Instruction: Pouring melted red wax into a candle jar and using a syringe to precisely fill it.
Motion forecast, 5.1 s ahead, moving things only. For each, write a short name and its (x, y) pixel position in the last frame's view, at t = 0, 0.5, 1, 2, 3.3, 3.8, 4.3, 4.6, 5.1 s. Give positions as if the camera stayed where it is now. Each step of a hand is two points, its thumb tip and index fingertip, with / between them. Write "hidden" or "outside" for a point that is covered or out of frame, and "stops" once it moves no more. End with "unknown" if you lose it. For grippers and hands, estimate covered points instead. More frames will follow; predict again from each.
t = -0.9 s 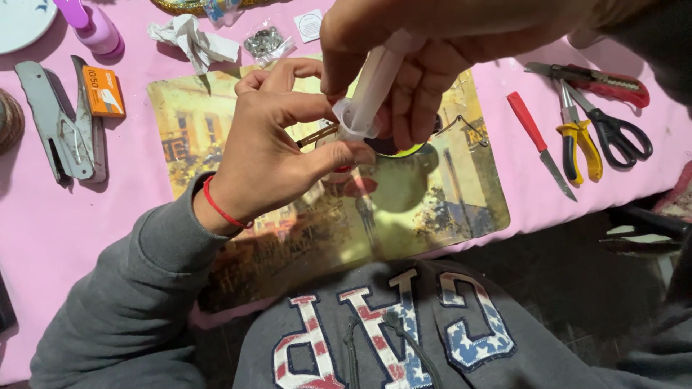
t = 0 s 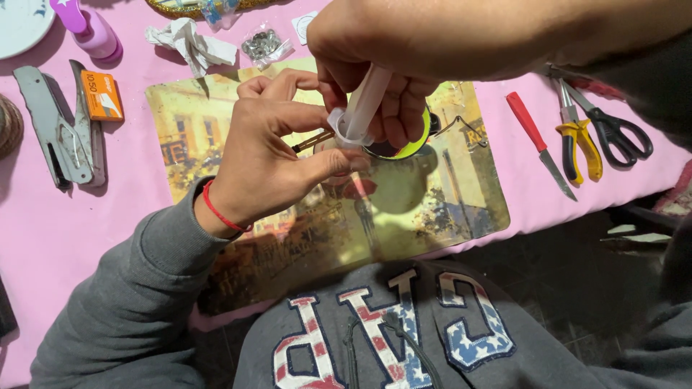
translucent plastic syringe: (360, 111) (356, 118) (346, 124) (355, 106) (390, 113) (403, 108) (394, 115) (399, 109) (406, 99)
left hand: (361, 171)/(356, 146) (358, 169)/(356, 142) (352, 163)/(352, 131) (357, 168)/(350, 143) (370, 113)/(388, 95) (382, 141)/(397, 106) (393, 142)/(403, 125) (390, 146)/(403, 126) (390, 144)/(397, 123)
right hand: (329, 61)/(346, 119) (335, 93)/(359, 111) (325, 93)/(363, 137) (319, 111)/(355, 96) (403, 113)/(413, 94) (410, 121)/(381, 80) (412, 124)/(386, 98) (418, 128)/(417, 122) (429, 130)/(414, 121)

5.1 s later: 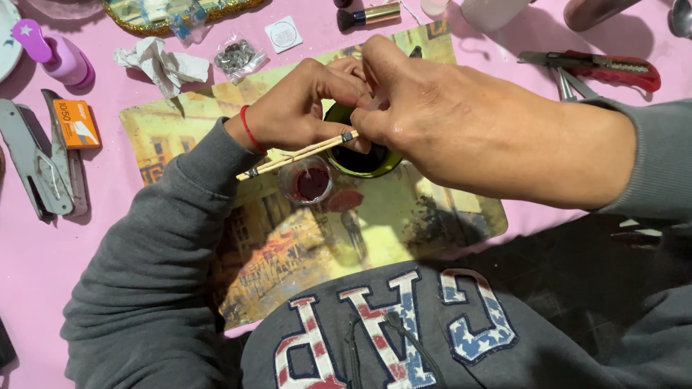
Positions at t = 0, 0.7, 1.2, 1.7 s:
right hand: (396, 132)/(381, 124) (408, 120)/(371, 125) (402, 131)/(356, 139) (417, 101)/(362, 99)

